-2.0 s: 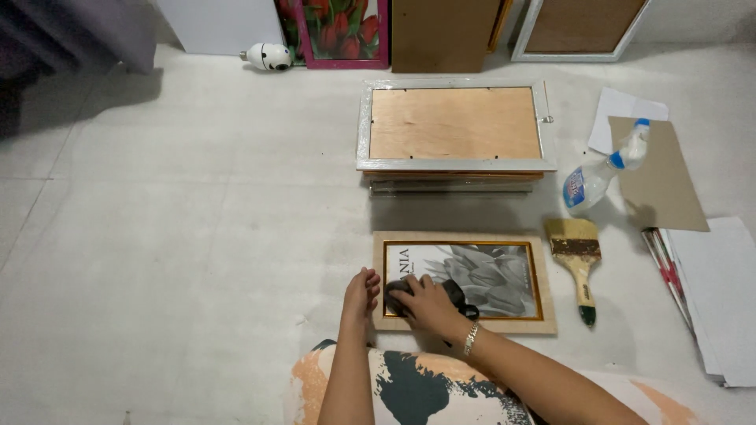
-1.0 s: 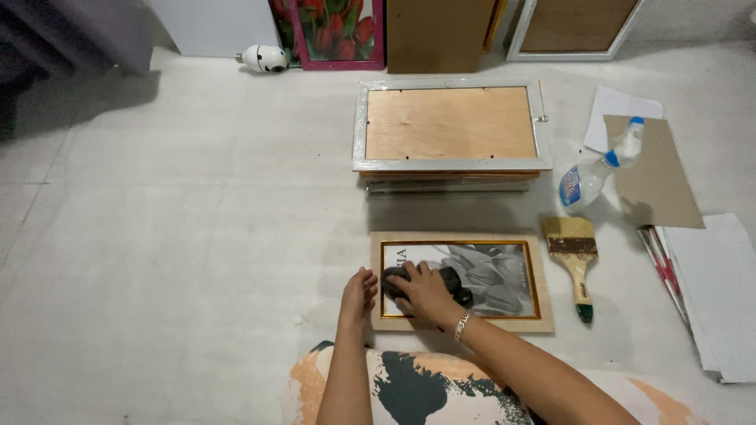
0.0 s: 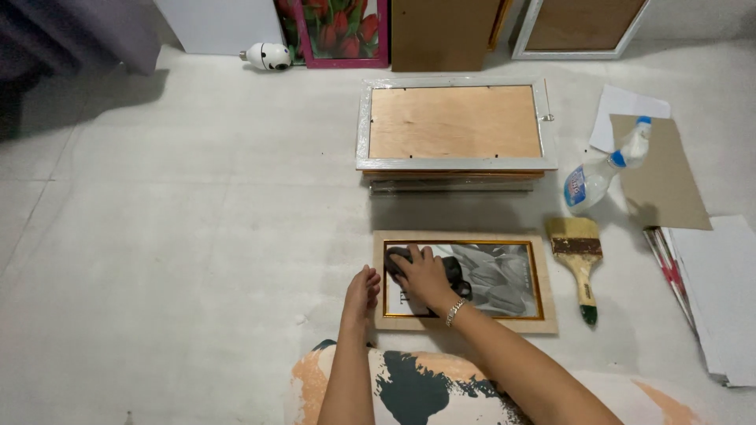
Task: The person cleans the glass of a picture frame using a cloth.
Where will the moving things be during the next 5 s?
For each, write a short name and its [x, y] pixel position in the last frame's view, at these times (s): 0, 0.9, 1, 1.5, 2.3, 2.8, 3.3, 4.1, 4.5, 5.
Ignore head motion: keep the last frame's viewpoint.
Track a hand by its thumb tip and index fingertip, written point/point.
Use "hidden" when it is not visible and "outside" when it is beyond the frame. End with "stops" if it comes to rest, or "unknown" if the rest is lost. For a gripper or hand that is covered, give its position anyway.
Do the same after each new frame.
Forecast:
black cloth: [423, 270] [465, 286] [449, 304] [424, 262] [467, 266] [514, 263] [525, 296] [535, 313] [528, 275] [436, 271]
right hand: [398, 278]/[394, 255] [442, 299]/[435, 276] [426, 320]/[416, 297] [400, 267]/[391, 246] [449, 278]/[439, 255] [495, 268]/[482, 247] [510, 309]/[494, 292] [525, 317]/[530, 299] [518, 259]/[527, 249] [412, 264]/[430, 248]

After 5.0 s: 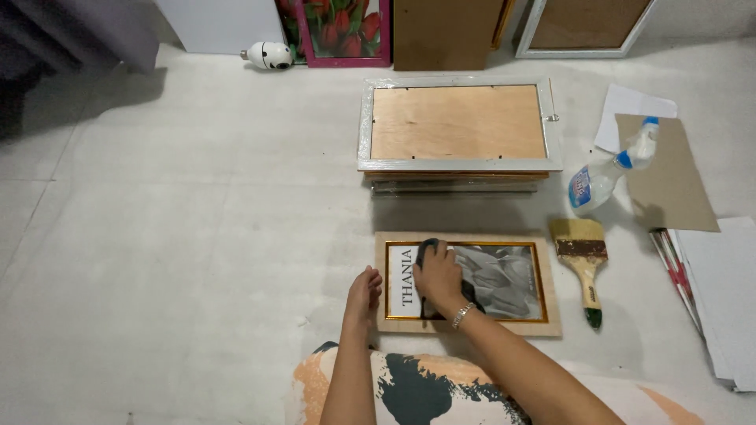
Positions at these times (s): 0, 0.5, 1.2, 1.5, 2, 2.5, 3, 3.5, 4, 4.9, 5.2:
black cloth: [439, 274] [424, 278] [528, 293] [446, 299] [474, 303] [530, 306] [422, 303] [457, 310] [566, 322] [497, 275] [470, 282]
right hand: [416, 266]/[433, 251] [405, 285]/[397, 264] [512, 297]/[520, 273] [429, 304]/[430, 281] [462, 319]/[448, 290] [511, 315]/[503, 292] [399, 310]/[390, 288] [433, 324]/[421, 309] [549, 331]/[541, 306] [482, 288]/[473, 269] [456, 291]/[449, 270]

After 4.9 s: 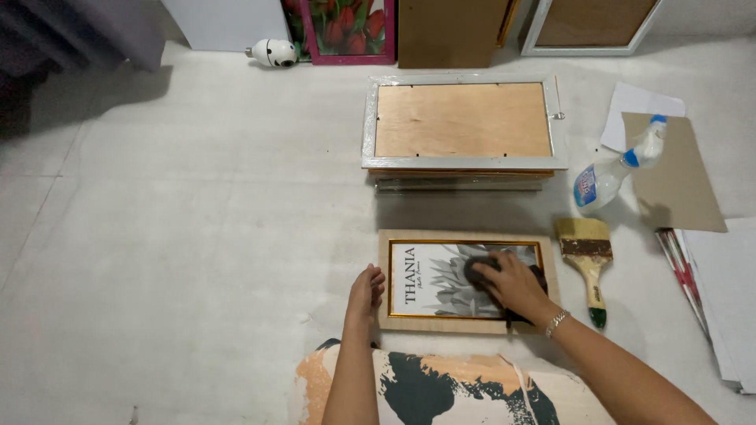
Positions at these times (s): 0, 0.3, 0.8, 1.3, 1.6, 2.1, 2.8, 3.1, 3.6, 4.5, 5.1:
black cloth: [499, 274] [472, 281] [463, 267] [441, 272] [429, 279] [429, 256] [421, 266] [448, 267] [500, 273] [492, 300] [411, 299]
left hand: [372, 264]/[378, 274] [371, 265]/[373, 276] [371, 264]/[381, 269] [371, 264]/[374, 276] [371, 264]/[376, 274] [371, 263]/[380, 270] [370, 265]/[380, 269] [372, 264]/[379, 272] [369, 265]/[373, 277] [369, 264]/[375, 273] [425, 295]/[414, 268]
right hand: [484, 286]/[474, 268] [457, 289]/[450, 268] [443, 265]/[440, 244] [421, 286]/[409, 267] [414, 289]/[403, 265] [411, 262]/[399, 246] [401, 270]/[392, 249] [427, 268]/[422, 244] [487, 263]/[500, 246] [479, 290]/[480, 276] [498, 324]/[491, 299]

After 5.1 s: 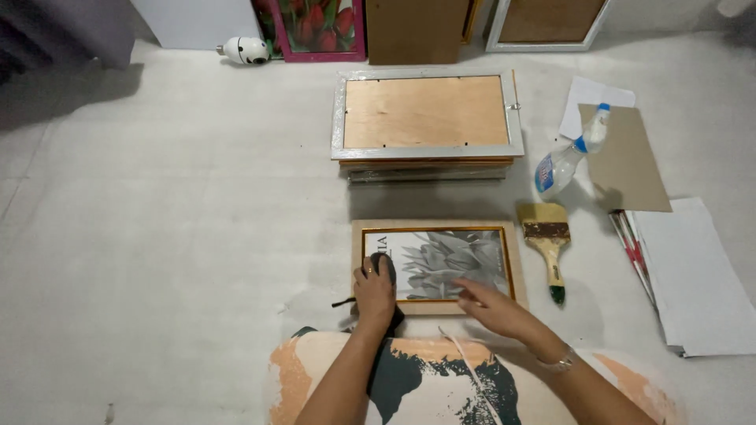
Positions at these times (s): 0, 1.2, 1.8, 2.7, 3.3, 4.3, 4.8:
black cloth: [379, 287] [422, 303] [449, 299] [465, 255] [475, 276] [450, 298] [355, 299]
left hand: [393, 283]/[382, 257] [428, 309]/[444, 290] [454, 305]/[469, 288] [473, 256]/[483, 244] [488, 278]/[500, 266] [465, 303]/[472, 296] [368, 301]/[374, 295]
right hand: [459, 304]/[453, 282] [490, 276]/[489, 269] [498, 265]/[494, 261] [508, 258]/[501, 256] [516, 248]/[509, 247] [515, 248]/[509, 248] [508, 253]/[502, 251]

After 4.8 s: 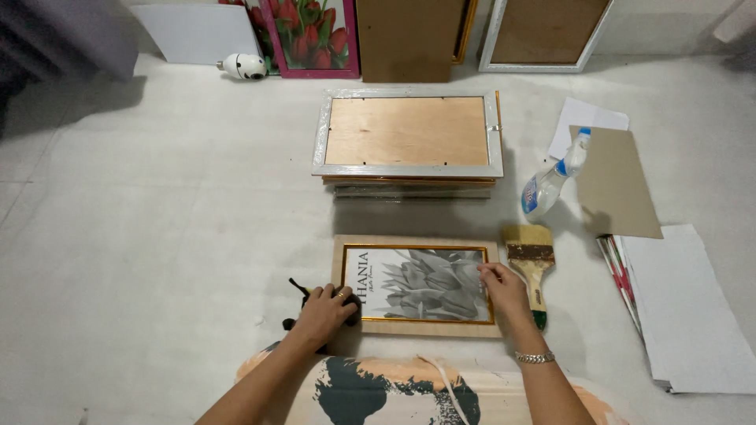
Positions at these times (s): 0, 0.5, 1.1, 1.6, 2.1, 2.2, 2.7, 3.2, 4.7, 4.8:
black cloth: [330, 311] [451, 305] [362, 289] [425, 285] [361, 282] [365, 277] [439, 287] [415, 282] [370, 305] [406, 307]
left hand: [342, 314]/[349, 307] [474, 310]/[483, 301] [376, 287]/[385, 270] [440, 284]/[447, 266] [360, 263]/[349, 251] [362, 260]/[349, 248] [445, 265]/[431, 249] [435, 278]/[446, 265] [376, 297]/[380, 277] [416, 297]/[420, 281]

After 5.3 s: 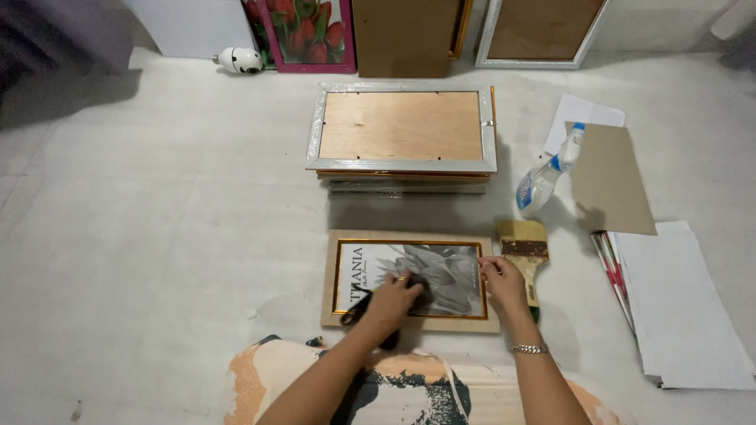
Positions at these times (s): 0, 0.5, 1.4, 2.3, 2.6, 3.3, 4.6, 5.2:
black cloth: [392, 302] [370, 302] [322, 299] [439, 308] [336, 297] [450, 298] [408, 276] [400, 273]
left hand: [408, 301]/[419, 287] [388, 312]/[399, 299] [341, 312]/[350, 301] [461, 320]/[470, 309] [355, 305]/[363, 294] [474, 304]/[484, 295] [421, 275]/[428, 258] [414, 273]/[420, 255]

